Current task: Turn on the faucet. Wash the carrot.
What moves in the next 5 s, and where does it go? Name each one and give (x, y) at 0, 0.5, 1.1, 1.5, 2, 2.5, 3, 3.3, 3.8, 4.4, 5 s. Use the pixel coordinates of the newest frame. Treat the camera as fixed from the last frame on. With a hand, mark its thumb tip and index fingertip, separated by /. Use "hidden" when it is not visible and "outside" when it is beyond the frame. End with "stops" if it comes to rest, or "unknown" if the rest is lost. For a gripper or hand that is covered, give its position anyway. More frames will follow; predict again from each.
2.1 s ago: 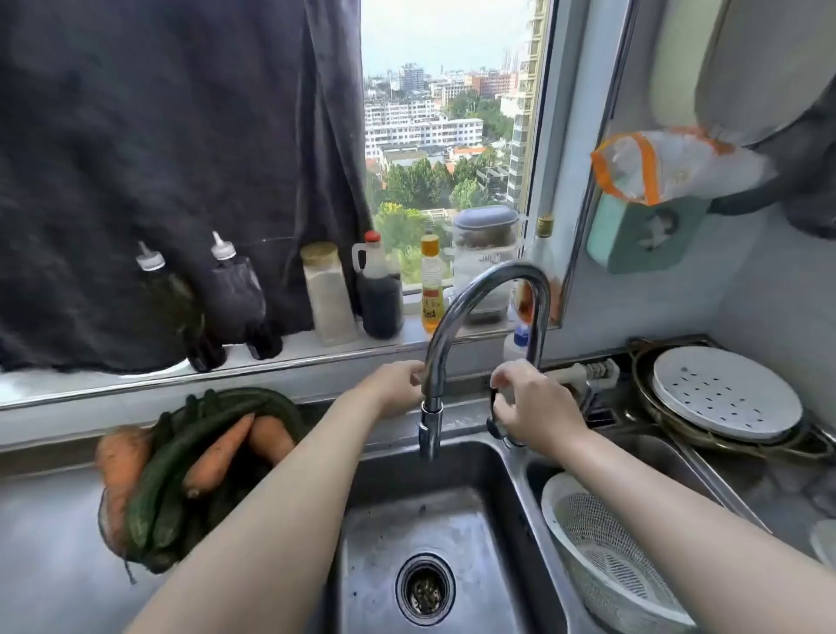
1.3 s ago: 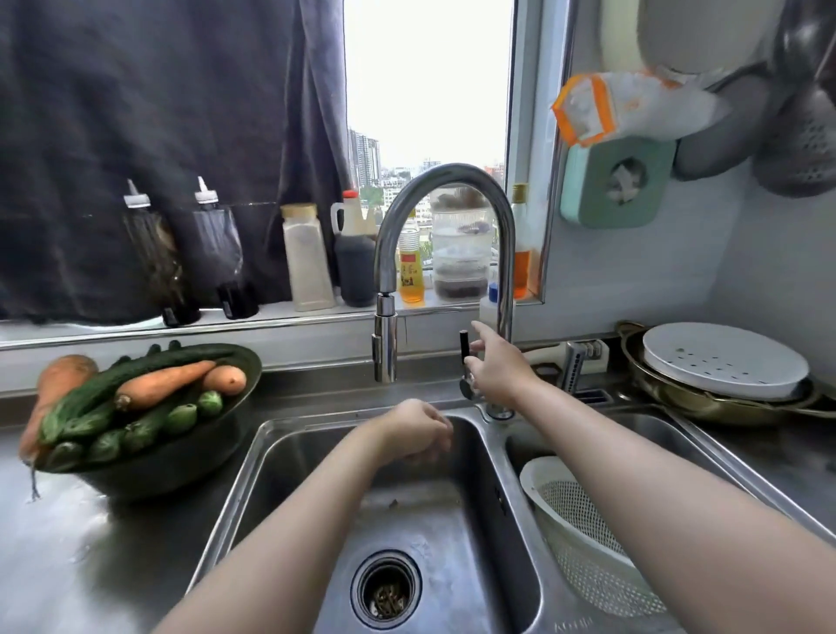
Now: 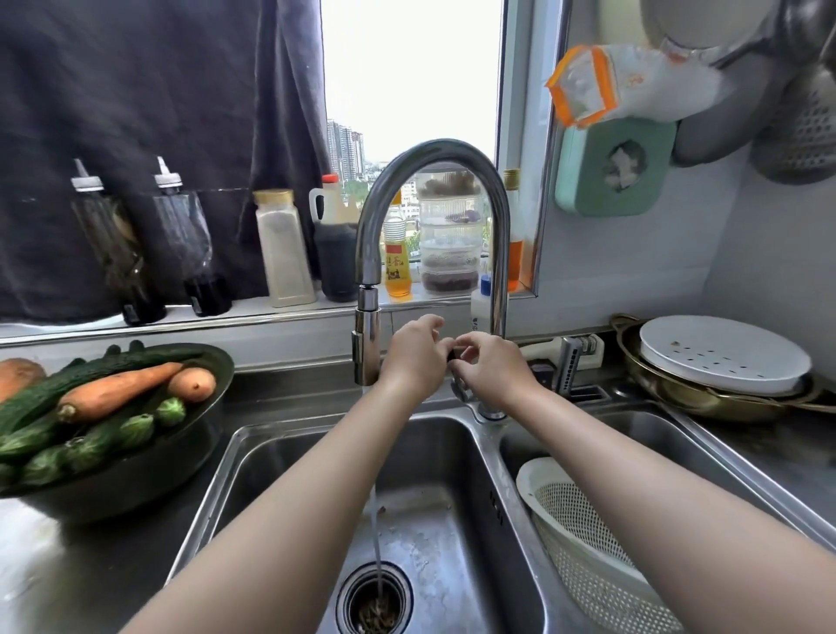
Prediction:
large orange carrot: (116, 391) (116, 391) (194, 379) (207, 353) (346, 400) (373, 503) (373, 490) (379, 490) (392, 518) (381, 509) (351, 472)
left hand: (448, 336)/(440, 319) (316, 369)/(323, 379) (159, 383)/(168, 353) (184, 368)/(171, 315) (335, 444)/(341, 407) (365, 468)/(379, 484) (363, 460)/(371, 459) (370, 460)/(377, 459) (381, 474)/(384, 476) (360, 432)/(360, 427) (280, 424)/(288, 433)
right hand: (449, 360)/(450, 348) (347, 361)/(349, 384) (173, 374)/(200, 384) (211, 314)/(225, 326) (401, 353)/(383, 373) (364, 457)/(358, 480) (359, 464)/(347, 462) (372, 455)/(359, 458) (388, 476)/(371, 479) (367, 462)/(350, 502) (362, 485)/(361, 487)

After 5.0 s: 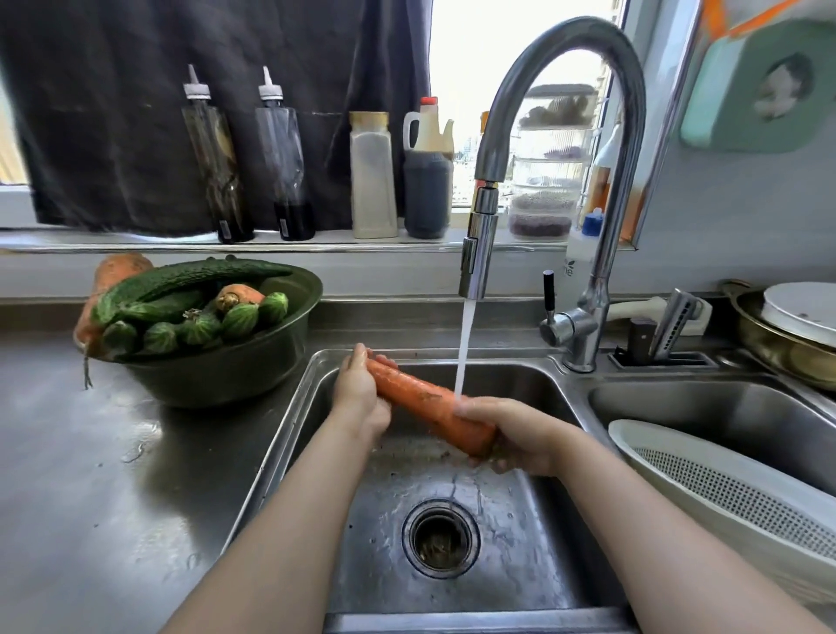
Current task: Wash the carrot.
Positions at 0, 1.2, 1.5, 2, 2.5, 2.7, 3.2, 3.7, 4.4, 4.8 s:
large orange carrot: (428, 404) (449, 427) (433, 422) (438, 435) (414, 427) (424, 427) (427, 418) (418, 433) (416, 430) (430, 437)
left hand: (364, 345)/(372, 353) (460, 370)/(475, 415) (434, 366)/(453, 420) (454, 378)/(467, 422) (437, 372)/(442, 408) (453, 392)/(449, 404) (426, 360)/(442, 412) (434, 369)/(448, 421) (426, 378)/(431, 406) (445, 402)/(454, 410)
right hand: (449, 409)/(442, 416) (453, 355)/(468, 341) (472, 346)/(465, 340) (484, 343)/(464, 353) (448, 357)/(457, 359) (478, 352)/(466, 356) (478, 353)/(453, 359) (447, 361)/(442, 368) (455, 370)/(451, 375) (468, 356)/(467, 371)

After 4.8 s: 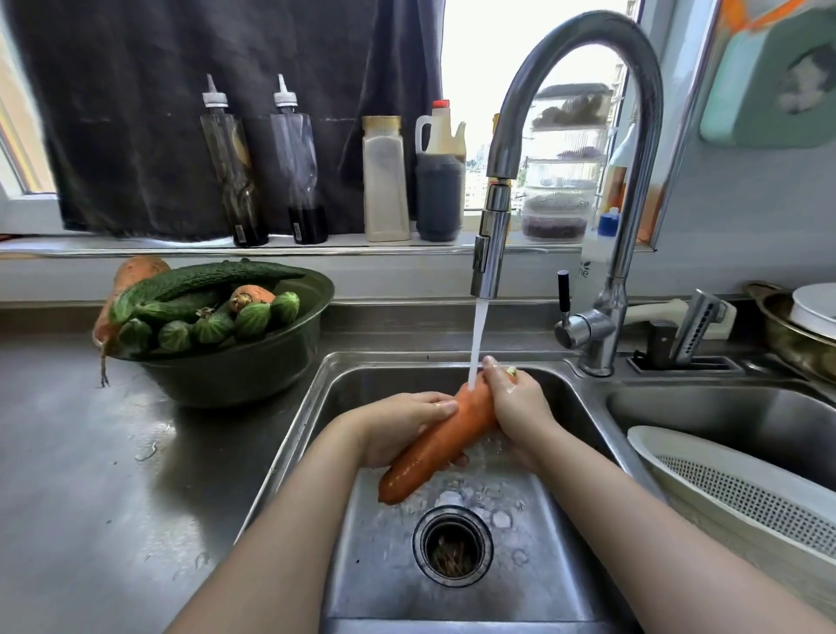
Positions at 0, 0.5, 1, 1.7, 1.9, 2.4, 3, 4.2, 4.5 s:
large orange carrot: (441, 441) (443, 444) (445, 437) (456, 428) (450, 438) (452, 435) (455, 440) (489, 454) (500, 454)
left hand: (457, 404)/(466, 413) (464, 400)/(474, 408) (452, 375)/(470, 387) (471, 365)/(474, 347) (464, 385)/(469, 355) (478, 383)/(474, 352) (467, 360)/(481, 351) (452, 349)/(470, 359) (462, 364)/(475, 363)
right hand: (481, 357)/(479, 373) (482, 353)/(478, 366) (473, 364)/(461, 372) (486, 352)/(469, 360) (485, 357)/(468, 358) (488, 356)/(471, 353) (480, 355)/(462, 355) (476, 348)/(455, 357) (487, 352)/(456, 368)

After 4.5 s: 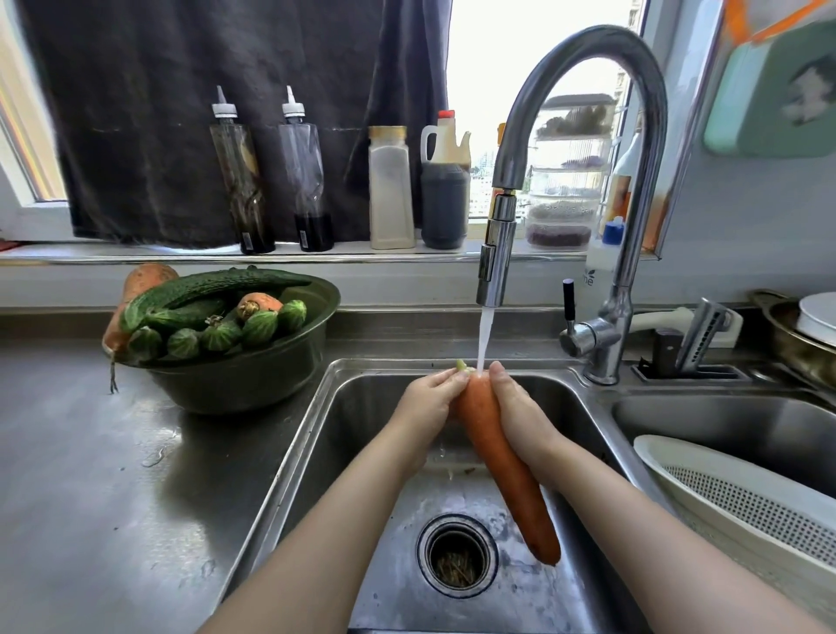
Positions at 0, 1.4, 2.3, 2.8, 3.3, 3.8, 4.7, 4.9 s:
large orange carrot: (506, 463) (440, 414) (438, 421) (448, 433) (452, 436) (455, 443) (448, 452) (443, 443)
left hand: (467, 372)/(480, 372) (471, 435)/(453, 417) (463, 414)/(461, 405) (471, 381)/(467, 410) (461, 379)/(481, 393) (467, 388)/(480, 373) (479, 392)/(488, 409) (463, 371)/(472, 407)
right hand: (492, 360)/(462, 376) (462, 379)/(467, 384) (463, 385)/(462, 375) (468, 379)/(464, 375) (465, 391)/(471, 373) (475, 387)/(481, 356) (489, 361)/(474, 375) (469, 381)/(467, 381)

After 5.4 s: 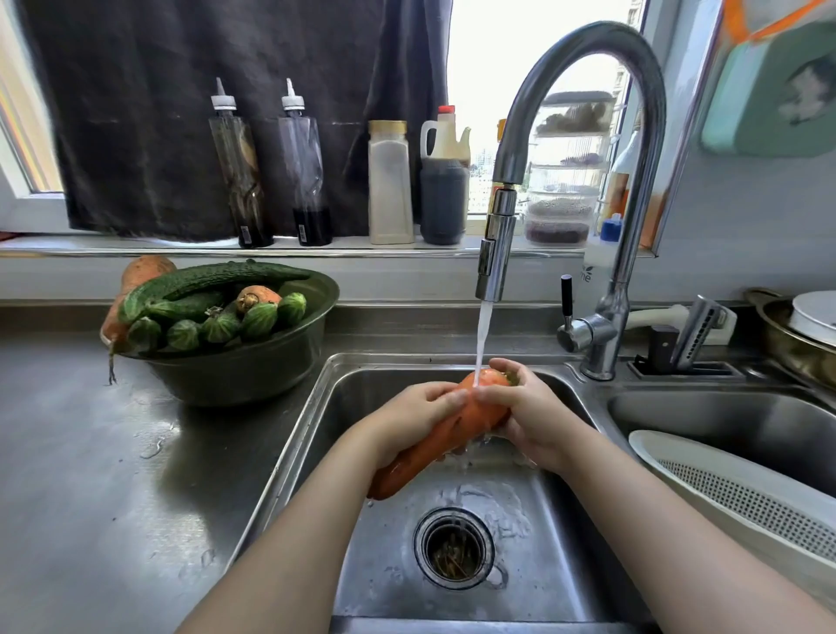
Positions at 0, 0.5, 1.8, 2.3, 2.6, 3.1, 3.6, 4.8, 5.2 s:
large orange carrot: (439, 435) (468, 420) (464, 428) (442, 425) (448, 420) (454, 444) (452, 451) (457, 467) (440, 456)
left hand: (468, 389)/(475, 392) (476, 392)/(488, 407) (475, 426)/(493, 405) (450, 384)/(468, 409) (468, 410)/(465, 393) (472, 395)/(482, 406) (464, 378)/(465, 385) (483, 406)/(489, 392) (464, 373)/(483, 378)
right hand: (470, 389)/(481, 367) (487, 364)/(492, 373) (478, 369)/(497, 358) (458, 401)/(484, 363) (475, 362)/(490, 373) (481, 366)/(478, 364) (473, 369)/(457, 358) (485, 371)/(472, 387) (468, 380)/(456, 384)

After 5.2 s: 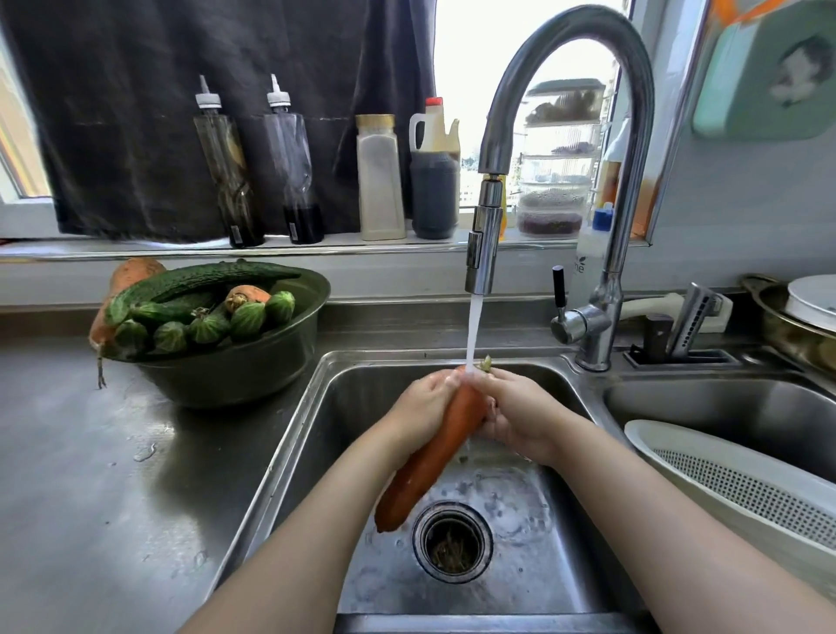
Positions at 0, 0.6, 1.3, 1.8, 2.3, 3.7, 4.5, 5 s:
large orange carrot: (435, 451) (455, 454) (453, 450) (458, 450) (452, 445) (437, 408) (427, 409) (429, 409)
left hand: (457, 367)/(477, 372) (460, 392)/(469, 365) (471, 387)/(468, 362) (469, 398)/(468, 366) (461, 395)/(467, 367) (450, 422)/(453, 403) (431, 443)/(442, 396) (441, 445)/(446, 394)
right hand: (461, 375)/(450, 379) (471, 372)/(461, 367) (471, 370)/(461, 364) (472, 375)/(460, 367) (468, 377)/(461, 368) (478, 383)/(464, 371) (454, 408)/(446, 388) (454, 412)/(449, 387)

